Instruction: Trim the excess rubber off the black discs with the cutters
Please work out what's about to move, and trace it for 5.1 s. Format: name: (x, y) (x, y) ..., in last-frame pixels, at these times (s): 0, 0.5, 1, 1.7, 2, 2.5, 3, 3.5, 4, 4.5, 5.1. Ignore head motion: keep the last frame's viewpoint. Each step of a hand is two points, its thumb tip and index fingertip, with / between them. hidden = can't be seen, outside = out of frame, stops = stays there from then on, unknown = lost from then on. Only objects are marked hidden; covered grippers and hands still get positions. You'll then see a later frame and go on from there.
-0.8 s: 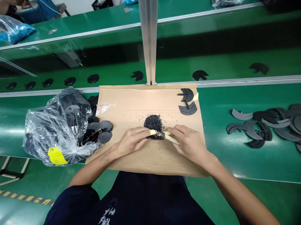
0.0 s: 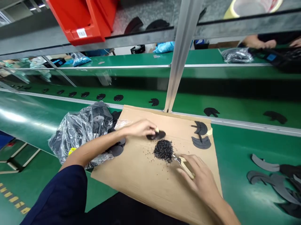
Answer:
cream-handled cutters: (183, 166) (204, 189) (196, 176) (193, 175) stops
black disc with curved rim piece: (156, 135) (139, 102) (128, 98) stops
black curved piece with stem: (154, 102) (154, 102) (151, 102) (172, 163) (167, 167) (176, 137) (170, 126) (165, 117) stops
clear plastic bag of discs: (80, 133) (80, 133) (80, 133) (80, 133) (79, 134) (74, 134) (70, 134) (74, 136) (80, 134) (78, 132) (76, 132)
heap of black discs: hidden hidden hidden hidden hidden hidden hidden hidden hidden (100, 125) (116, 131)
left hand: (155, 133)/(156, 133) (144, 101)/(142, 99) (152, 99)/(150, 100) (119, 140)/(119, 136) (96, 130)/(96, 123) unknown
right hand: (179, 165)/(177, 156) (201, 187)/(201, 173) (198, 177)/(197, 163) (167, 163)/(162, 156) (165, 166)/(160, 162) (177, 135)/(175, 137) unknown

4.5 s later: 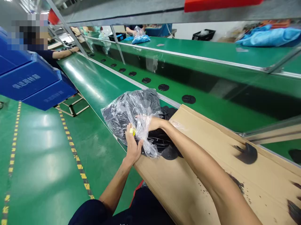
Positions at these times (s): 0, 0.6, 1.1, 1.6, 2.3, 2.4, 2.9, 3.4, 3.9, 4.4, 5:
black curved piece with stem: (247, 154) (247, 154) (247, 154) (247, 154) (239, 155) (246, 162) outside outside outside outside outside
heap of black discs: (153, 122) (170, 139) (179, 140) (185, 146) stops
black round disc: hidden hidden (202, 162) (202, 162) (202, 164) (202, 164) (236, 198) (255, 217) outside outside outside
left hand: (142, 139)/(130, 125) (142, 138)/(134, 125) (141, 141)/(136, 131) (177, 174)/(184, 170) (202, 166)/(208, 160) (202, 166)/(206, 162) (247, 199)/(242, 183) (263, 213)/(267, 202) (261, 219)/(279, 218) (260, 220)/(283, 220) outside
right hand: (141, 134)/(133, 124) (155, 134)/(151, 129) (181, 130)/(173, 123) (230, 140)/(219, 136) (225, 153)/(236, 148) (235, 153)/(238, 152) (270, 223)/(246, 202) outside outside/(257, 224) outside/(257, 224) outside

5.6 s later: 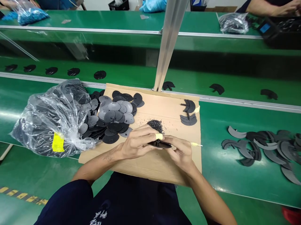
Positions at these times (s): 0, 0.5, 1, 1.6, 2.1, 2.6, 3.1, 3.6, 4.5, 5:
cream-handled cutters: hidden hidden hidden (167, 146) (167, 146) (169, 142) (169, 140) (167, 141) (165, 144) (177, 143)
black curved piece with stem: (163, 144) (163, 147) (154, 136) (152, 140) (152, 142) (153, 138) (159, 136) (153, 138) (155, 145) (134, 105)
black round disc: (156, 144) (156, 146) (149, 136) (147, 140) (147, 142) (149, 138) (153, 134) (148, 138) (151, 144) (131, 103)
left hand: (161, 144)/(164, 139) (161, 147)/(165, 143) (151, 137)/(152, 129) (154, 144)/(155, 138) (154, 145)/(155, 140) (155, 142)/(158, 135) (155, 137)/(154, 133) (149, 138)/(154, 133) (151, 143)/(157, 140) (136, 102)/(134, 102)
right hand: (162, 141)/(156, 138) (163, 144)/(157, 143) (168, 149)/(170, 135) (163, 150)/(163, 136) (165, 149)/(162, 138) (165, 143)/(161, 136) (163, 139)/(163, 134) (168, 140)/(161, 132) (166, 141)/(159, 135) (173, 143)/(172, 135)

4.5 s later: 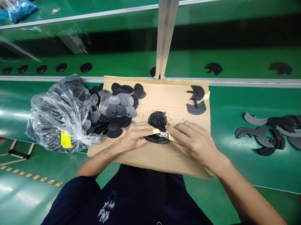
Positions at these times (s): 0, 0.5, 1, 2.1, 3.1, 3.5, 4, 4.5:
cream-handled cutters: (170, 137) (184, 135) (188, 138) (185, 136) hidden hidden hidden hidden
black curved piece with stem: (159, 139) (133, 95) (125, 64) (108, 67) stops
black curved piece with stem: (153, 72) (153, 72) (153, 72) (158, 136) (167, 136) (168, 134) stops
black round disc: (154, 138) (129, 93) (123, 65) (107, 67) stops
black round disc: hidden hidden hidden hidden (161, 142) (158, 136) (158, 135) (156, 133)
left hand: (156, 136)/(162, 133) (137, 94)/(135, 94) (125, 67)/(126, 65) (143, 110)/(143, 111) (160, 135)/(165, 133) (160, 130)/(163, 123) (160, 129)/(164, 121) (163, 135)/(164, 126)
right hand: (172, 134)/(164, 128) (180, 135)/(178, 127) (188, 139)/(189, 127) (155, 134)/(153, 129) (164, 135)/(166, 135) (162, 134)/(162, 133) (162, 134)/(162, 133) (165, 134)/(163, 135)

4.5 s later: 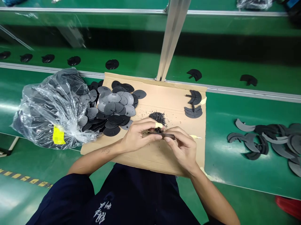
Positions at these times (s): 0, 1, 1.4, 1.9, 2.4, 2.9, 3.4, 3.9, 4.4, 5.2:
cream-handled cutters: hidden hidden hidden (180, 140) (173, 140) (171, 137) (173, 136) (178, 137) (170, 140) (170, 140)
black curved piece with stem: (165, 135) (164, 142) (154, 132) (155, 133) (154, 134) (154, 133) (154, 131) (158, 137) (159, 141) (157, 137)
black round disc: (156, 133) (156, 141) (149, 133) (152, 133) (150, 134) (150, 133) (150, 131) (154, 136) (155, 140) (153, 137)
left hand: (162, 135)/(164, 126) (162, 143)/(166, 137) (157, 137)/(161, 129) (157, 137)/(159, 131) (157, 138)/(159, 133) (157, 138)/(160, 130) (156, 134)/(158, 129) (150, 132)/(160, 130) (152, 136)/(161, 134) (155, 139)/(158, 134)
right hand: (164, 135)/(162, 135) (164, 141)/(159, 137) (167, 144)/(167, 129) (178, 142)/(175, 132) (168, 142)/(167, 130) (169, 138)/(167, 131) (168, 136)/(167, 129) (174, 136)/(169, 131) (172, 136)/(169, 132) (168, 139)/(165, 134)

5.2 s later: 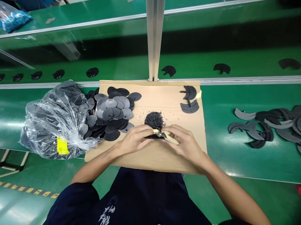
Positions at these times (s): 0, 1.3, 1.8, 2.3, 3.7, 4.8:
cream-handled cutters: (168, 137) (189, 148) (187, 148) (199, 146) hidden (193, 149)
black curved piece with stem: (155, 137) hidden hidden (120, 72) stops
black curved piece with stem: (169, 71) hidden hidden hidden (167, 138) (169, 129)
black round disc: (151, 136) hidden hidden (118, 72) stops
black round disc: hidden hidden hidden hidden (155, 136) (157, 129)
right hand: (165, 137)/(162, 132) (176, 145)/(182, 138) (174, 144)/(181, 137) (179, 142)/(180, 131) (162, 136)/(159, 133) (163, 128)/(161, 126)

